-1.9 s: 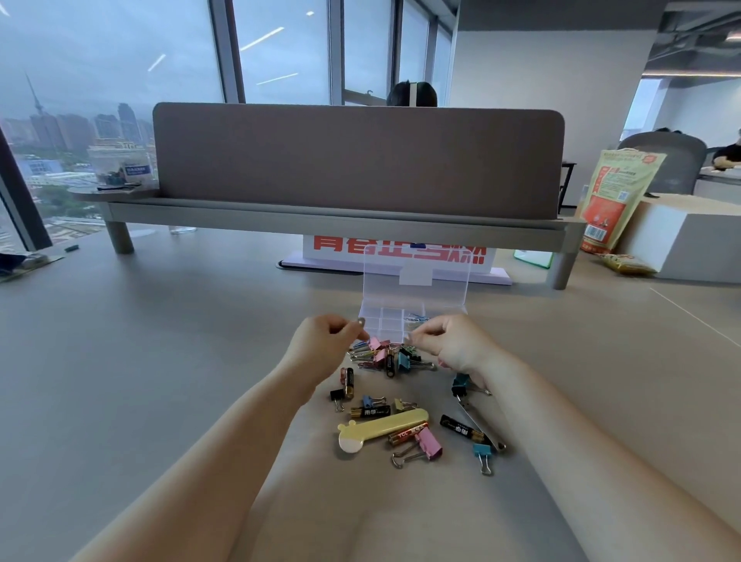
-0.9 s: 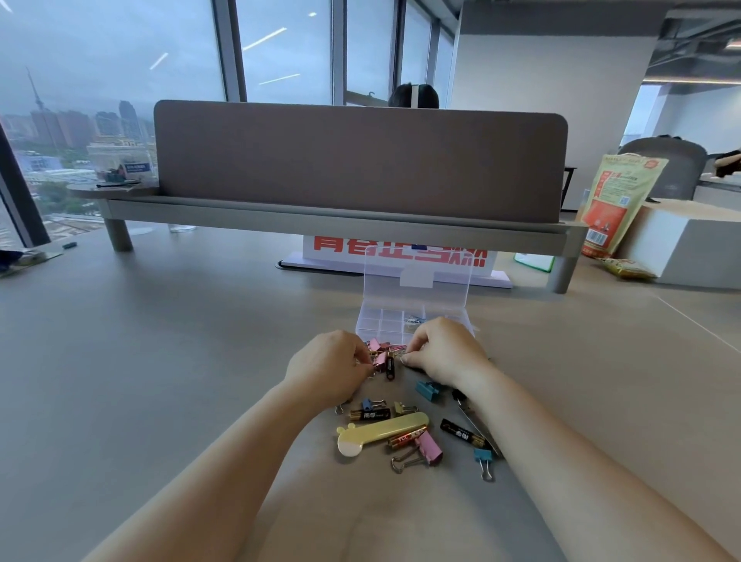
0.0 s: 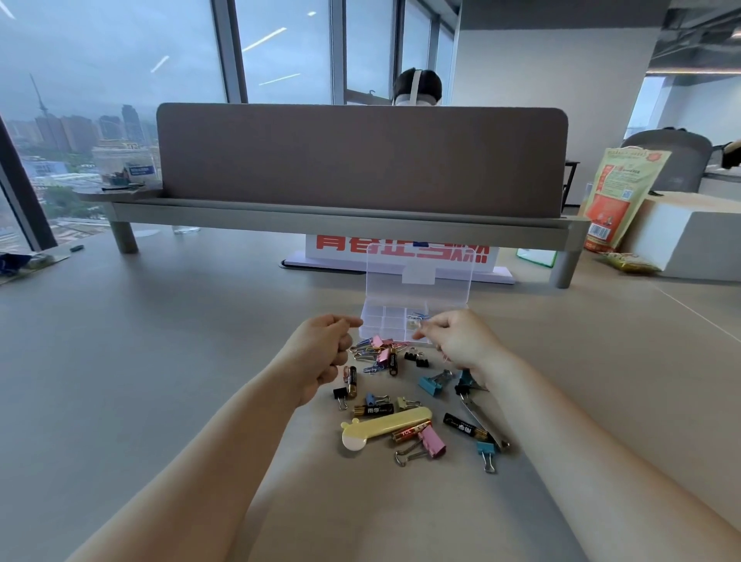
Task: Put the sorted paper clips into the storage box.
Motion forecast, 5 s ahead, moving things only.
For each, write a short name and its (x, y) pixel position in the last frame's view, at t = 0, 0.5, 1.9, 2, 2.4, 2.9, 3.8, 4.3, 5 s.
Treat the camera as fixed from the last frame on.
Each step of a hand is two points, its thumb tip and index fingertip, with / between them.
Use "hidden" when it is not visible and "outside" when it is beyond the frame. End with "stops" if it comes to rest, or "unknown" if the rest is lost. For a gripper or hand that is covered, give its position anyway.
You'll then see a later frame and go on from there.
bunch of colored paper clips: hidden hidden (452, 330) (454, 332) (468, 355) (466, 351) (463, 344) hidden hidden
bunch of colored paper clips: hidden hidden (326, 344) (325, 346) hidden hidden hidden hidden (329, 325)
left hand: (342, 325)/(361, 328) (383, 360)/(371, 357) (336, 334)/(333, 334) (332, 332)/(335, 333) (359, 322)/(374, 341) (393, 367)/(376, 367) (385, 368)/(374, 367) (376, 346)/(365, 360) (339, 321)/(328, 320)
right hand: (418, 319)/(414, 338) (418, 341)/(405, 342) (446, 318)/(446, 319) (443, 315)/(448, 319) (438, 338)/(432, 344) (438, 399)/(440, 387) (437, 329)/(451, 337) (411, 334)/(415, 333) (371, 356)/(380, 345)

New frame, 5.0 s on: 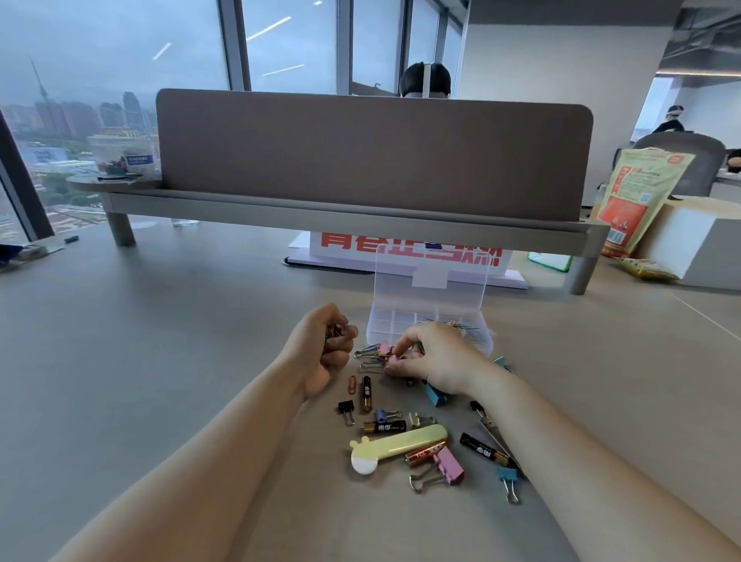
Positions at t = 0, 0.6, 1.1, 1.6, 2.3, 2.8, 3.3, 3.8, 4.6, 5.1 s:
bunch of colored paper clips: hidden hidden hidden (433, 340) hidden hidden (452, 334) (446, 337) hidden hidden
bunch of colored paper clips: (336, 331) hidden hidden hidden (349, 341) (354, 343) (360, 344) (365, 346) (340, 334) hidden
pink binder clip: (393, 362) (413, 392) stops
left hand: (347, 327)/(336, 327) (352, 335)/(340, 357) (361, 378)/(340, 368) (362, 360)/(351, 368) (364, 319)/(366, 331) (367, 339)/(363, 334) (366, 344)/(367, 345) (357, 341)/(359, 349) (343, 337)/(343, 334) (372, 313)/(358, 330)
right hand: (381, 366)/(390, 354) (386, 363)/(398, 367) (390, 372)/(390, 384) (405, 320)/(420, 323) (388, 336)/(402, 337) (387, 357)/(394, 361) (439, 328)/(438, 326) (425, 330)/(435, 328) (388, 381)/(387, 365) (397, 351)/(412, 366)

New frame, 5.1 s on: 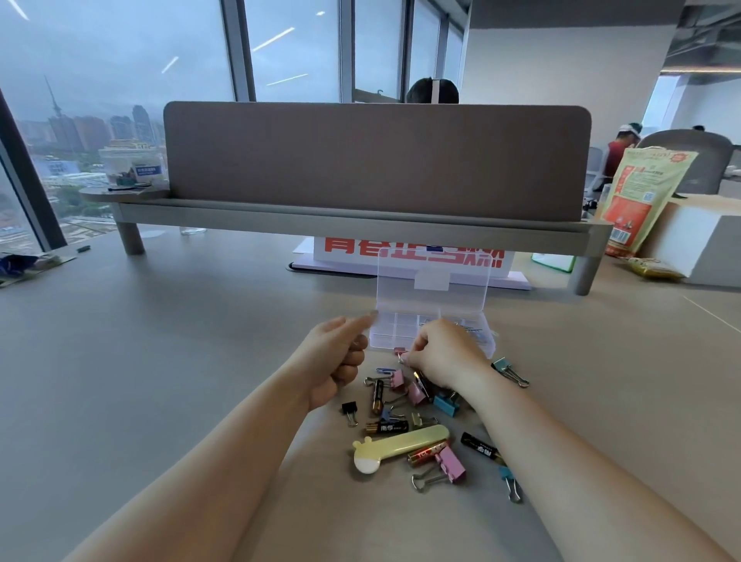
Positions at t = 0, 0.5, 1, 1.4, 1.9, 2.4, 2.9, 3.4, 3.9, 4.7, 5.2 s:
bunch of colored paper clips: hidden (443, 337) (452, 336) (443, 323) (434, 310) (441, 312) (442, 322) (452, 324) (445, 323) (433, 321) (467, 322)
left hand: (373, 315)/(360, 332) (378, 342)/(380, 352) (383, 352)/(376, 361) (389, 305)/(385, 311) (414, 264)/(414, 290) stops
right hand: (400, 353)/(415, 368) (426, 323)/(431, 326) (444, 323)/(445, 321) (459, 278)/(468, 304) (417, 313)/(429, 314) (421, 316)/(427, 314) (443, 317)/(436, 317) (470, 314)/(449, 309) (426, 347)/(419, 307) (437, 348)/(425, 310) (472, 294)/(444, 293)

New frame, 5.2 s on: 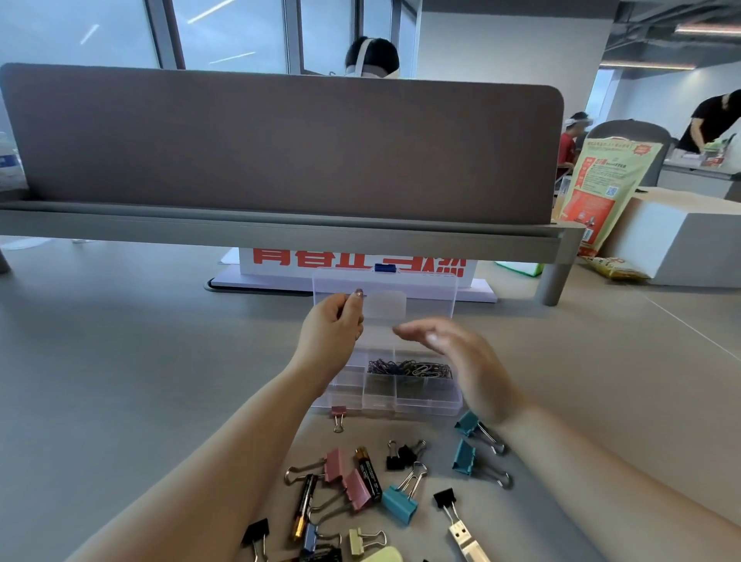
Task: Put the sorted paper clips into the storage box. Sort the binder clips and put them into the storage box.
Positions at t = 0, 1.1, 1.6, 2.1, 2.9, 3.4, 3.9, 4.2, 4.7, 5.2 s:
bunch of colored paper clips: hidden (420, 352) (409, 360) (405, 376) stops
teal binder clip: (468, 423) (468, 423) (468, 423) (468, 423) hidden hidden hidden hidden hidden (452, 447)
left hand: (358, 290)/(356, 324) (448, 365)/(444, 360) (428, 368)/(437, 362) (417, 368)/(429, 328) (389, 390)/(387, 335) (388, 396)/(378, 326) (389, 402)/(374, 329) (388, 398)/(374, 329) (334, 426)/(338, 402) (442, 536)/(419, 466)
right hand: (430, 331)/(395, 327) (492, 303)/(463, 325) (483, 304)/(454, 330) (475, 308)/(446, 334) (397, 409)/(385, 342) (378, 406)/(364, 349) (388, 415)/(370, 352) (385, 391)/(366, 355) (453, 436)/(453, 425) (440, 466)/(441, 442)

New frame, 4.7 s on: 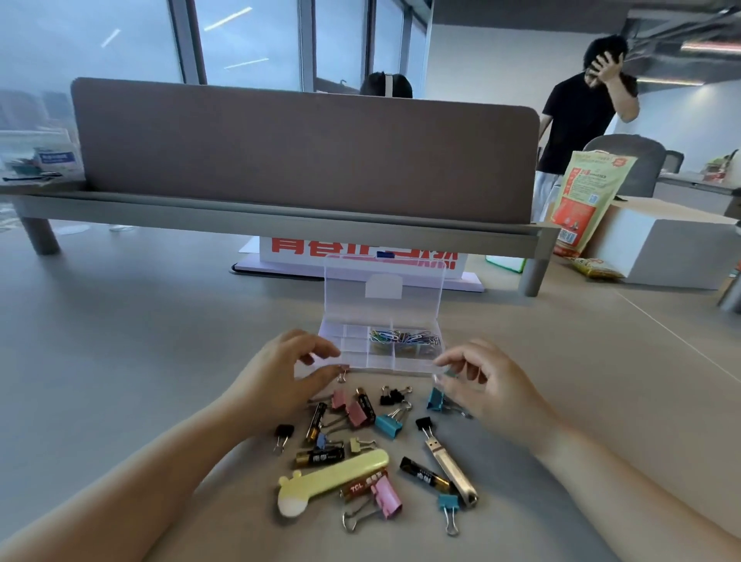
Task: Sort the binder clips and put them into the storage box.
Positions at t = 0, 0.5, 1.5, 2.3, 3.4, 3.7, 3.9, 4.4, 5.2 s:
teal binder clip: hidden (432, 389) (441, 354) stops
teal binder clip: (437, 400) (437, 400) (437, 400) (449, 381) (441, 381) (432, 371) (409, 374) (394, 394) (391, 405)
teal binder clip: (388, 425) (386, 422) (382, 421) (381, 417) (403, 359) (403, 359) hidden hidden hidden
pink binder clip: (339, 399) (339, 399) (339, 399) (339, 399) (339, 399) (339, 399) (338, 399) (338, 366) (322, 347)
left hand: (341, 368)/(344, 351) (419, 439)/(406, 399) (406, 420)/(408, 404) (405, 423)/(392, 392) (342, 396)/(344, 380) (320, 406)/(325, 383) (343, 409)/(339, 381) (345, 372)/(339, 360) (323, 346)/(331, 330)
right hand: (434, 379)/(433, 371) (422, 400)/(424, 386) (443, 353)/(438, 345) (437, 392)/(453, 371) (430, 386)/(440, 375) (428, 379)/(434, 361) (408, 381)/(399, 362) (396, 399)/(386, 369) (365, 413)/(353, 404)

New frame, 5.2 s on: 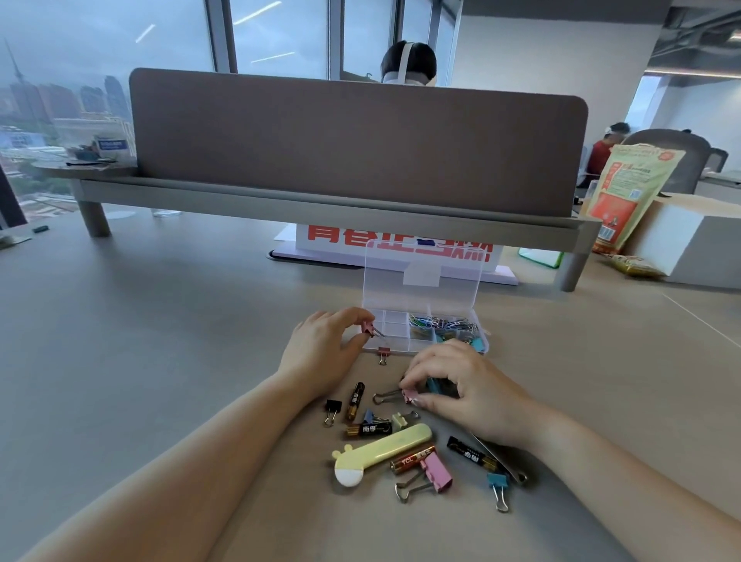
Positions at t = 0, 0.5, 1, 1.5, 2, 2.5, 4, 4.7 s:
teal binder clip: (433, 385) (433, 385) (433, 385) (430, 378) (426, 377) (453, 335) (443, 340) (444, 342)
pink binder clip: (368, 328) (375, 336) (383, 347) (383, 347) (383, 347) hidden hidden hidden
pink binder clip: (411, 396) (401, 326) (401, 339) stops
pink binder clip: (437, 472) (437, 472) (437, 472) (436, 467) (441, 449) (441, 382) (368, 332) (369, 336)
left hand: (366, 329)/(373, 314) (362, 332)/(370, 328) (386, 349)/(385, 344) (465, 500)/(446, 440) (464, 466)/(457, 441) (430, 375)/(439, 371) (371, 321)/(364, 303) (373, 326)/(373, 316)
right hand: (410, 393)/(397, 384) (402, 325)/(399, 323) (430, 372)/(425, 357) (438, 383)/(434, 374) (424, 390)/(415, 363) (458, 343)/(455, 321) (452, 345)/(444, 314) (457, 343)/(450, 332)

